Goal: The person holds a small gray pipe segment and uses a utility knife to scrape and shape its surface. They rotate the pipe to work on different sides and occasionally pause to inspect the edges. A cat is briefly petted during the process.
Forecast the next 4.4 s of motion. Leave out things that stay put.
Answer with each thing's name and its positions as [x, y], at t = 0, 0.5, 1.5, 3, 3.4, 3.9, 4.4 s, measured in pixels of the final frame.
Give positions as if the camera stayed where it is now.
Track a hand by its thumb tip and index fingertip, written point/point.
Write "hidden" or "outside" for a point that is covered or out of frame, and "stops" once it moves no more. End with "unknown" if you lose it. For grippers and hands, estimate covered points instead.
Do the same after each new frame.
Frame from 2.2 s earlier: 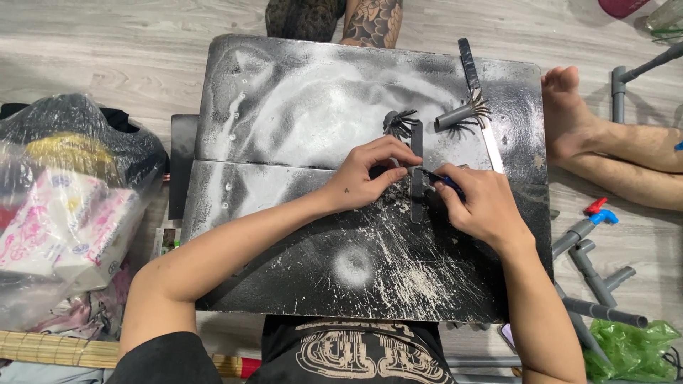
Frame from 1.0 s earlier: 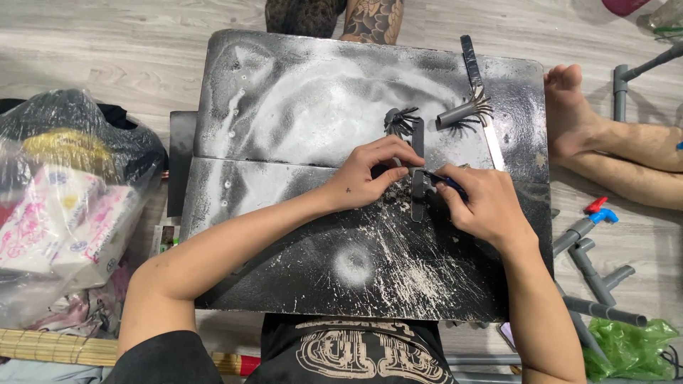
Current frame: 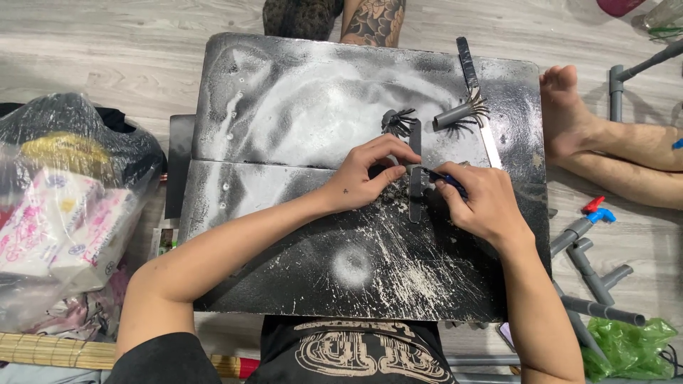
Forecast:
small gray pipe segment: [413, 170] [412, 169] [406, 157] [409, 166] stops
right hand: [443, 181]/[441, 184] [442, 181]/[442, 188] [432, 194]/[442, 173] [433, 190]/[424, 173] [432, 190]/[421, 173] [431, 190]/[420, 175] [430, 188]/[425, 172]

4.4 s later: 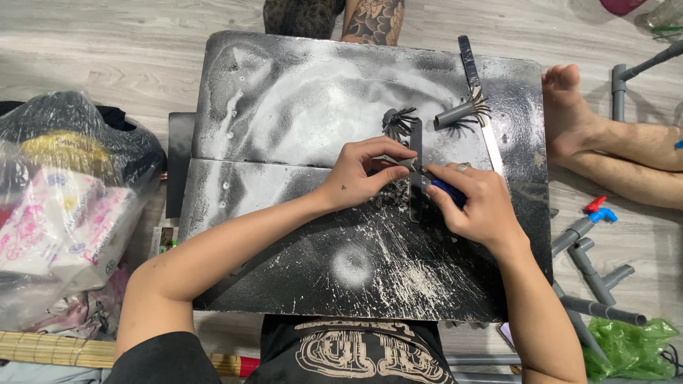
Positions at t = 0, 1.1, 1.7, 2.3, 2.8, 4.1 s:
right hand: [431, 189]/[426, 172] [430, 187]/[422, 166] [430, 191]/[423, 171] [431, 189]/[420, 172] [432, 188]/[420, 173] [432, 180]/[429, 157]

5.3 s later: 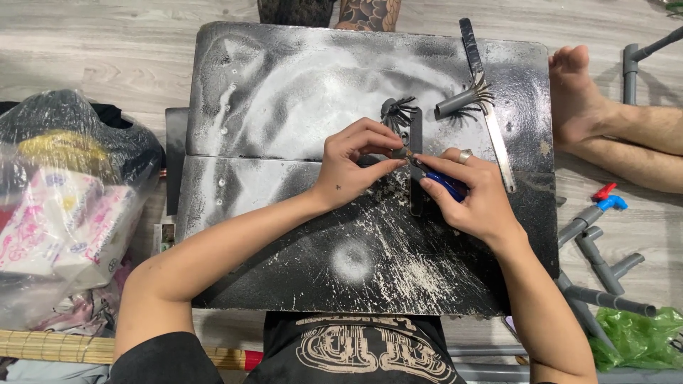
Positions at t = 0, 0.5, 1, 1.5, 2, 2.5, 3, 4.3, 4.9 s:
small gray pipe segment: [401, 154] [402, 155] [402, 157] [401, 158] [403, 156] [403, 154] [402, 150] [402, 150] [410, 164]
blue-handled cutters: [439, 177] [440, 178] [439, 181] [439, 181] [441, 180] [443, 177] [443, 176] [440, 176] [461, 162]
right hand: [425, 181]/[418, 163] [426, 180]/[419, 162] [427, 181]/[418, 164] [427, 181]/[417, 164] [428, 180]/[418, 164] [430, 177]/[420, 160] [425, 174]/[421, 152] [429, 176]/[419, 159] [423, 174]/[443, 151]

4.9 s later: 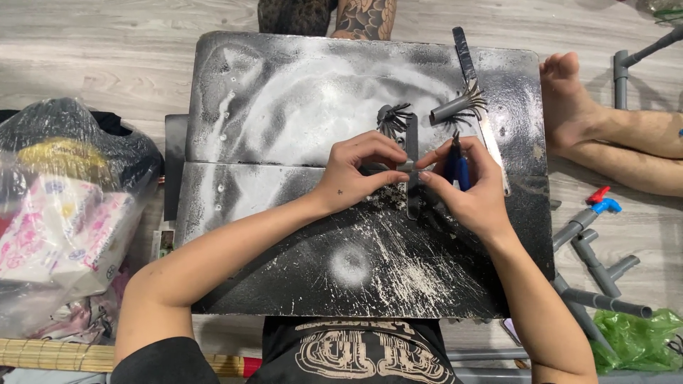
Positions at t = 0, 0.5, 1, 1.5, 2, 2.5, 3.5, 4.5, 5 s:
small gray pipe segment: [408, 169] [411, 179] [406, 170] [402, 160] [403, 162] [404, 161] [406, 160] [402, 160] [399, 153]
blue-handled cutters: [457, 166] [450, 164] [470, 159] [473, 157] [446, 175] [445, 178] [450, 171] [437, 180] [447, 163]
left hand: [405, 172]/[405, 155] [410, 184]/[411, 171] [408, 175]/[411, 159] [406, 166]/[409, 143] [406, 171]/[406, 138] [406, 170]/[403, 144] [403, 168]/[403, 153] [405, 169]/[404, 146] [406, 164]/[403, 139]
right hand: [420, 178]/[439, 156] [418, 185]/[432, 162] [441, 161]/[453, 146] [467, 157]/[467, 134] [433, 172]/[430, 150] [428, 173]/[429, 153] [433, 167]/[434, 154] [421, 174]/[421, 160] [431, 157]/[433, 145]

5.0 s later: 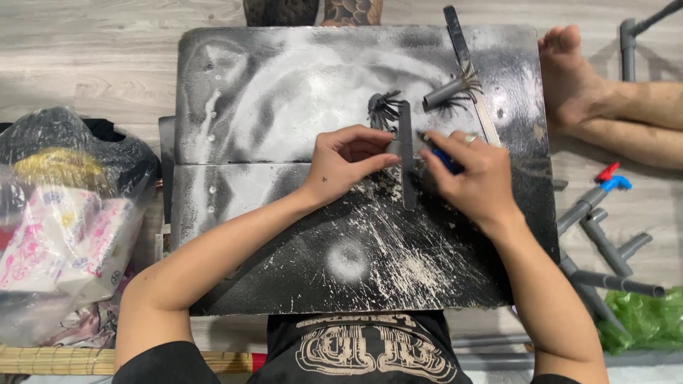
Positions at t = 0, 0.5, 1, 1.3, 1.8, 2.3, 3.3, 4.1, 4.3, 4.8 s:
small gray pipe segment: [393, 148] [211, 93] [148, 125] [161, 124] [166, 134] [209, 134] [386, 184] [396, 176] [394, 175] [383, 168]
blue-handled cutters: [442, 156] [313, 132] [249, 178] [292, 164] [308, 177] [285, 52] [452, 209] [487, 240] stops
dark gray nail file: [407, 155] [407, 155] [407, 155] [407, 155] [407, 155] [407, 155] [407, 155] [422, 200] [426, 191] [435, 190]
left hand: [400, 159]/[396, 134] [211, 104]/[214, 74] [159, 131]/[133, 111] [164, 131]/[145, 116] [172, 135]/[162, 121] [213, 146]/[201, 127] [379, 180]/[392, 174] [397, 181]/[401, 158] [394, 181]/[398, 162] [387, 174]/[381, 151]
right hand: [425, 151]/[427, 138] [302, 124]/[312, 91] [238, 162]/[241, 124] [294, 151]/[274, 109] [302, 180]/[305, 134] [285, 70]/[292, 14] [438, 175]/[441, 180] [419, 210]/[431, 203] [426, 208]/[434, 183] [451, 189]/[439, 179]

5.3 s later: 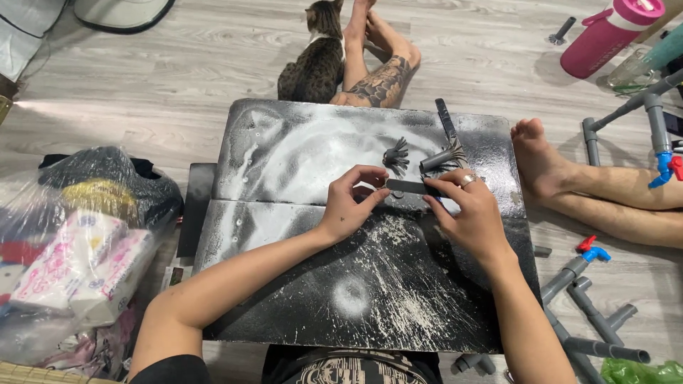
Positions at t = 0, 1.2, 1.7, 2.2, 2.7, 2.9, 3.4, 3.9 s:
small gray pipe segment: [381, 183] [390, 192] stops
dark gray nail file: [420, 189] [426, 197] [417, 213] stops
left hand: [391, 189]/[386, 173] [396, 198]/[384, 165] [395, 201]/[385, 164] [394, 199]/[381, 160] [395, 201]/[379, 159] [394, 201]/[381, 161] [395, 198]/[381, 162] [396, 203]/[382, 167]
right hand: [428, 195]/[426, 182] [421, 201]/[410, 181] [409, 216]/[396, 196] [408, 218]/[393, 197] [416, 213]/[399, 192] [409, 214]/[393, 192] [412, 216]/[395, 192] [409, 211]/[395, 185]

